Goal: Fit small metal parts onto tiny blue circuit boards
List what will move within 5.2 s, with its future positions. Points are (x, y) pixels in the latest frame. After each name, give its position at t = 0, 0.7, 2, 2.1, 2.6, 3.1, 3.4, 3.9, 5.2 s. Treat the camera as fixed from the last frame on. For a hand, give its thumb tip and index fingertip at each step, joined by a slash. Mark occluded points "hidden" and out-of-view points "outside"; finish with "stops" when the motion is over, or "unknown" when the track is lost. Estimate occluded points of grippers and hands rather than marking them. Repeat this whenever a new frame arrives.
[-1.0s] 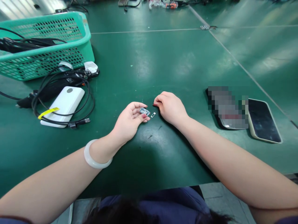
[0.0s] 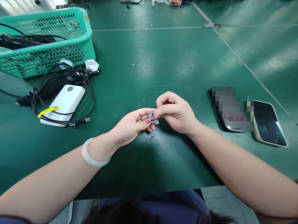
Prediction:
tiny blue circuit board: (153, 118) (152, 117) (145, 108) (145, 108) (143, 107) (143, 108) (147, 112) (148, 114) (72, 141)
small rectangular metal frame: hidden hidden hidden hidden (156, 111) (157, 112) (155, 108) (150, 113) hidden
left hand: (157, 120)/(159, 115) (156, 118)/(159, 113) (149, 110)/(147, 102) (149, 111)/(147, 102) (146, 111)/(144, 102) (148, 110)/(144, 103) (152, 114)/(147, 107) (156, 118)/(148, 111) (84, 141)/(79, 134)
right hand: (156, 112)/(155, 121) (160, 107)/(155, 115) (166, 109)/(159, 116) (161, 109)/(156, 114) (160, 112)/(159, 114) (162, 111)/(161, 114) (160, 107)/(159, 109) (154, 112)/(153, 115) (156, 109)/(153, 109)

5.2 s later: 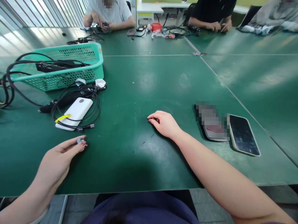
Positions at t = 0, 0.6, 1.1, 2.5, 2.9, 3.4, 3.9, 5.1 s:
tiny blue circuit board: (81, 141) (84, 142) (96, 136) (140, 111) (147, 115) (148, 116) (149, 119) (140, 111)
small rectangular metal frame: hidden (94, 147) hidden (142, 127) (142, 127) hidden hidden hidden
left hand: (89, 142)/(86, 136) (91, 146)/(91, 139) (101, 136)/(102, 132) (141, 110)/(142, 104) (149, 116)/(150, 108) (150, 119)/(153, 110) (151, 123)/(154, 113) (142, 112)/(143, 107)
right hand: (150, 119)/(147, 120) (150, 120)/(147, 120) (150, 121)/(147, 121) (148, 119)/(148, 118) (150, 116)/(149, 114) (150, 116)/(150, 115) (148, 119)/(152, 119) (149, 121)/(145, 123)

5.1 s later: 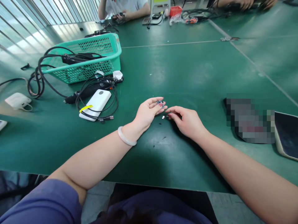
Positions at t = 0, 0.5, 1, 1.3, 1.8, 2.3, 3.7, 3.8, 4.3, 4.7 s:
tiny blue circuit board: (161, 103) (164, 105) (165, 107) (162, 103) (163, 105) (168, 109) (164, 105) (165, 106) (168, 109) (165, 103)
tiny silver metal piece: (163, 117) (163, 117) (163, 117) (163, 117) (163, 117) (173, 109) hidden hidden hidden hidden
left hand: (163, 104)/(164, 99) (170, 106)/(164, 102) (171, 109)/(169, 102) (166, 105)/(165, 98) (167, 107)/(166, 100) (173, 114)/(169, 106) (168, 107)/(167, 101) (170, 108)/(169, 102) (174, 113)/(173, 106) (168, 102)/(167, 99)
right hand: (170, 114)/(165, 116) (174, 112)/(169, 111) (173, 110)/(171, 108) (170, 115)/(165, 115) (169, 113)/(167, 116) (175, 108)/(172, 110) (170, 111)/(166, 110) (172, 109)/(168, 108) (173, 109)/(169, 110) (174, 108)/(170, 106)

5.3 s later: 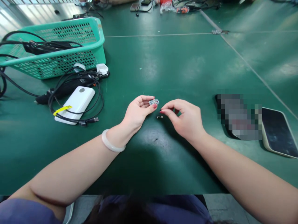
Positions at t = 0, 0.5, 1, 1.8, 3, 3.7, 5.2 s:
tiny blue circuit board: (154, 102) (158, 108) (159, 108) (154, 102) (156, 105) stops
left hand: (160, 106)/(153, 100) (166, 115)/(158, 106) (165, 112)/(159, 105) (159, 105)/(153, 99) (162, 108)/(155, 101) (163, 110)/(156, 103) (164, 111)/(157, 103)
right hand: (161, 111)/(161, 114) (163, 109)/(165, 112) (165, 107)/(166, 110) (161, 115)/(160, 119) (167, 116)/(166, 119) (160, 119)/(159, 121) (170, 114)/(169, 117)

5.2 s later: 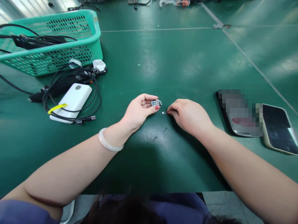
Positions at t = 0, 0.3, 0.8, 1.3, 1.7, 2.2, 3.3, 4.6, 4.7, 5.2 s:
tiny blue circuit board: (156, 103) (157, 105) (158, 108) (158, 107) (152, 107) (85, 135) (95, 132) (151, 98) (152, 98) (159, 102)
small rectangular metal frame: (164, 113) (169, 106) (160, 107) (159, 107) (132, 120) (95, 138) hidden hidden hidden hidden
left hand: (163, 107)/(156, 100) (163, 110)/(158, 102) (165, 114)/(160, 105) (165, 112)/(160, 104) (159, 112)/(152, 103) (92, 137)/(89, 125) (101, 132)/(103, 127) (152, 94)/(155, 93) (154, 95)/(155, 93) (165, 107)/(164, 95)
right hand: (170, 111)/(168, 114) (175, 104)/(171, 107) (167, 104)/(163, 108) (168, 103)/(164, 106) (167, 103)/(165, 101) (164, 106)/(160, 106) (163, 107)/(158, 108) (159, 107)/(156, 108) (162, 105)/(158, 105) (162, 103)/(165, 103)

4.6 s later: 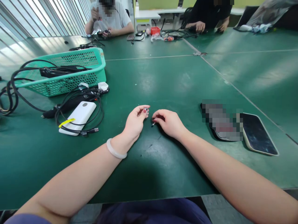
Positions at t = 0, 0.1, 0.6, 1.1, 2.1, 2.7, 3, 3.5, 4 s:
tiny blue circuit board: (147, 111) (148, 112) (153, 114) (150, 113) (155, 117) (156, 117) stops
left hand: (147, 108)/(149, 107) (149, 109)/(150, 107) (158, 118)/(157, 109) (153, 117)/(153, 107) (158, 119)/(159, 110) (161, 121)/(161, 110) (161, 121)/(160, 109) (160, 122)/(161, 110) (162, 123)/(162, 110)
right hand: (154, 119)/(151, 120) (156, 117)/(153, 117) (155, 115)/(158, 115) (164, 136)/(162, 134) (159, 120)/(156, 119) (159, 115)/(160, 119) stops

